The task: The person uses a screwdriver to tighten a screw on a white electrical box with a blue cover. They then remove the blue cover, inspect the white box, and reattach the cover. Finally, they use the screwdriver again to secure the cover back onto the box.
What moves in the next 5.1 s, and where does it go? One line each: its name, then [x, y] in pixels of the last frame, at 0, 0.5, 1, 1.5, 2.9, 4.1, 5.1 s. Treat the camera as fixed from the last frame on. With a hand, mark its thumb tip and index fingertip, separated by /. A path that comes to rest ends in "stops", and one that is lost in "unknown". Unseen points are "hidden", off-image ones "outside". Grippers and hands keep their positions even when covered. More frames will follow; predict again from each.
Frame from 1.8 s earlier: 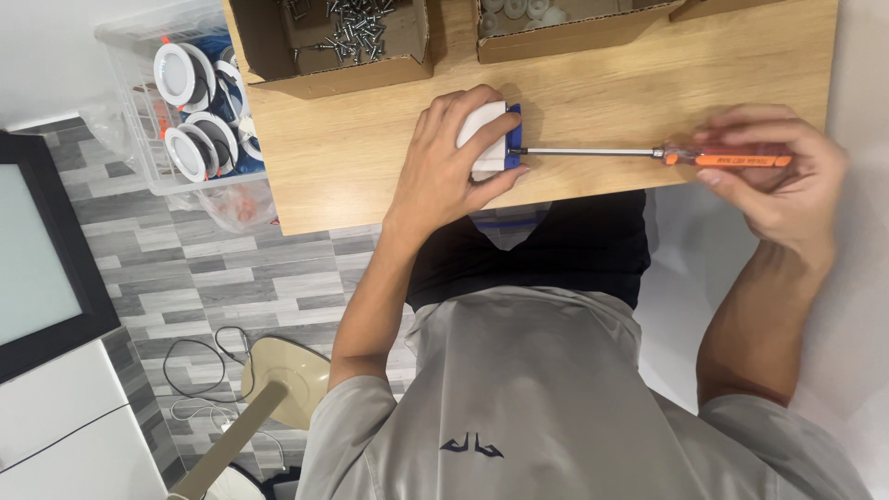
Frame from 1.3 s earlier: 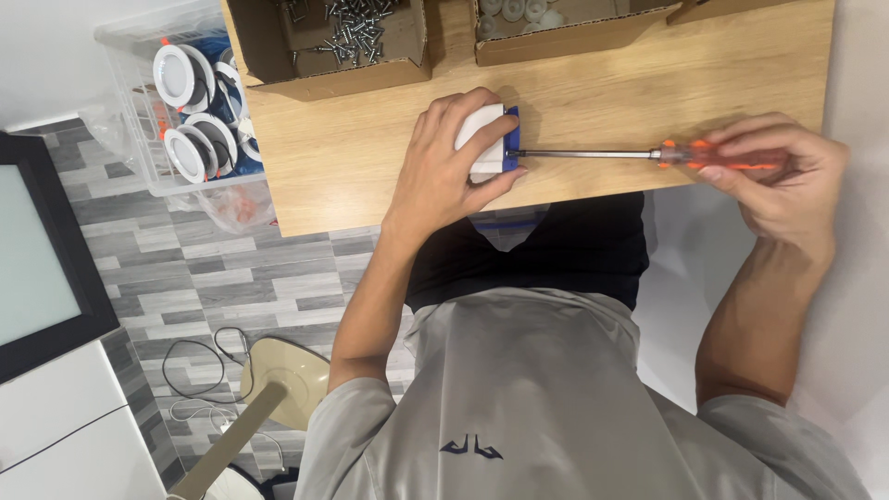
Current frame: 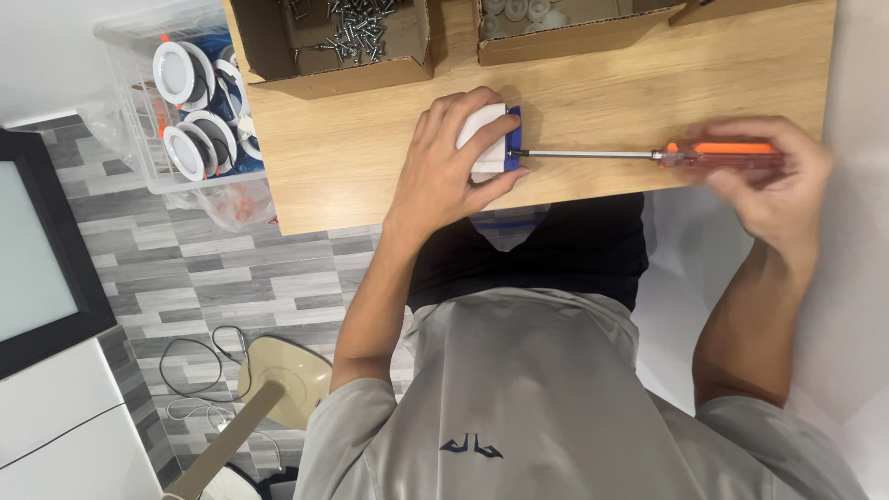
orange-handled screwdriver: [670, 156] [670, 153] [671, 152] [672, 155] [677, 158] [686, 159] [696, 137]
left hand: [527, 164]/[513, 119] [514, 165]/[513, 121] [502, 160]/[511, 122] [501, 160]/[509, 124] [505, 161]/[509, 128] [521, 163]/[518, 160] [521, 165]/[501, 106]
right hand: [713, 161]/[715, 138] [700, 169]/[732, 147] [704, 163]/[733, 143] [709, 169]/[740, 143] [726, 175]/[742, 166] [734, 176]/[764, 162] [773, 149]/[772, 134]

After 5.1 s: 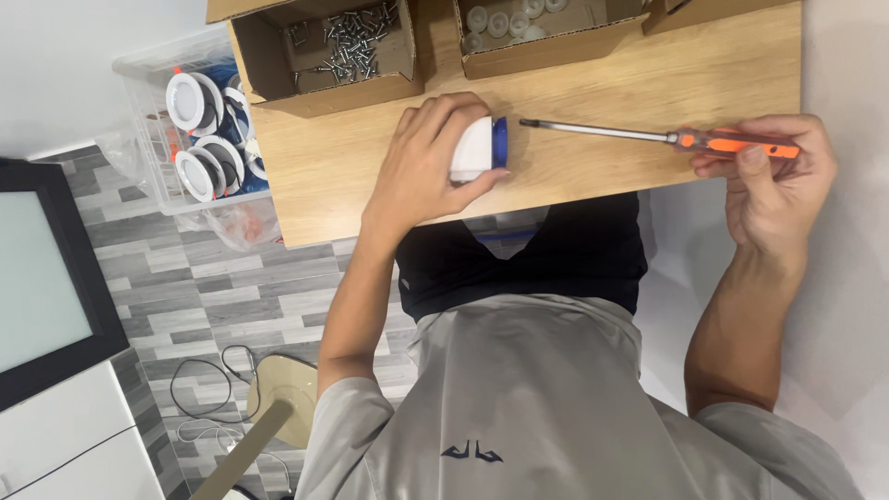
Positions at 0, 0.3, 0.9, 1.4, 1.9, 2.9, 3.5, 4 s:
orange-handled screwdriver: [675, 137] [668, 147] [655, 167] [651, 172] [652, 178] [654, 173] stops
left hand: [506, 169]/[485, 114] [503, 165]/[486, 129] [507, 181]/[492, 158] [505, 179]/[497, 157] [507, 179]/[498, 158] [506, 179]/[501, 157] stops
right hand: [748, 145]/[748, 131] [745, 149]/[739, 136] [726, 166]/[725, 150] [721, 157]/[714, 167] [723, 158]/[714, 176] [725, 157]/[714, 163] [726, 152]/[703, 166] [694, 178]/[698, 154]

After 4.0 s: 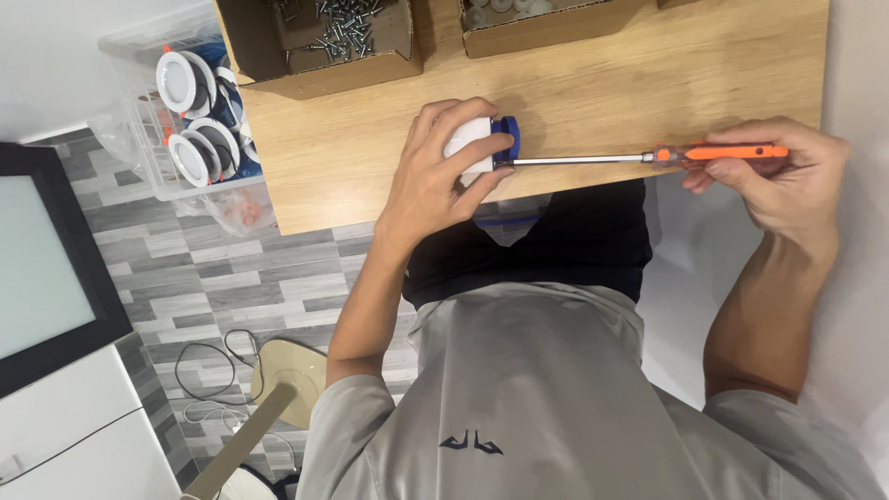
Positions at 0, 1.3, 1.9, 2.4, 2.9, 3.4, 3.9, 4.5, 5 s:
right hand: [707, 164]/[712, 138] [709, 139]/[696, 136] [709, 140]/[708, 132] [712, 135]/[706, 127] [713, 151]/[709, 124] [699, 162]/[727, 135] [702, 158]/[721, 137] [707, 161]/[727, 141] [706, 153]/[712, 143]

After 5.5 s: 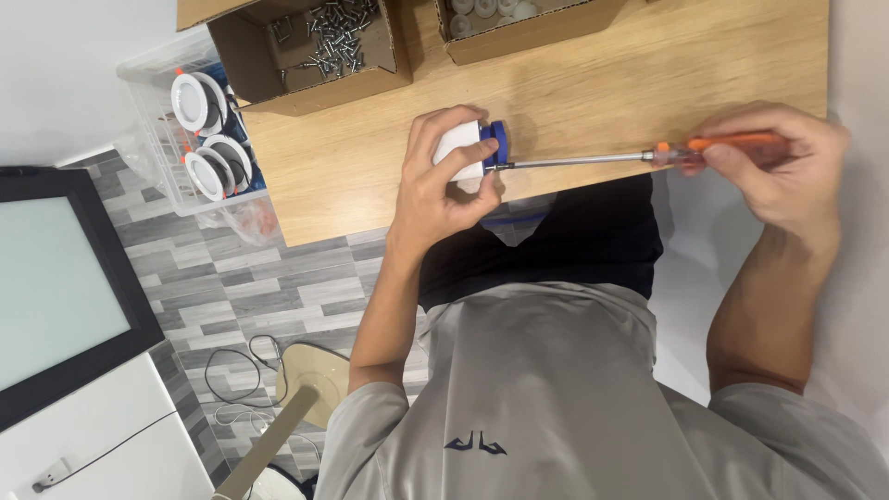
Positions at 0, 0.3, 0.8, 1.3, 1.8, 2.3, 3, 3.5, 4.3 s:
orange-handled screwdriver: [654, 156] [669, 155] [679, 163] [689, 157] [672, 136] [663, 144] [657, 159] [652, 159] [644, 172]
left hand: [491, 165]/[493, 149] [499, 165]/[494, 152] [488, 180]/[481, 176] [354, 97]/[353, 109] [498, 171]/[476, 123] [495, 174]/[471, 154] [493, 180]/[487, 161] [491, 179]/[485, 163] [487, 178]/[494, 164]
right hand: [703, 146]/[710, 134] [712, 166]/[736, 145] [733, 176]/[756, 156] [748, 172]/[770, 152] [751, 155]/[757, 129] [750, 142]/[749, 130] [742, 154]/[746, 138] [729, 146]/[730, 133] [710, 142]/[695, 187]

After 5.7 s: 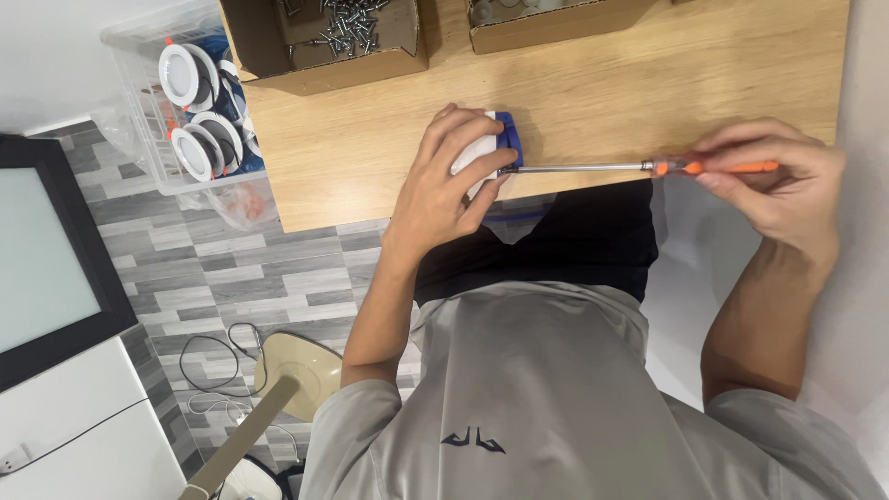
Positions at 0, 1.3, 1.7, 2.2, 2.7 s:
right hand: [693, 178]/[707, 169] [691, 175]/[720, 153] [695, 166]/[711, 150] [708, 158]/[706, 156] [710, 150]/[708, 149]

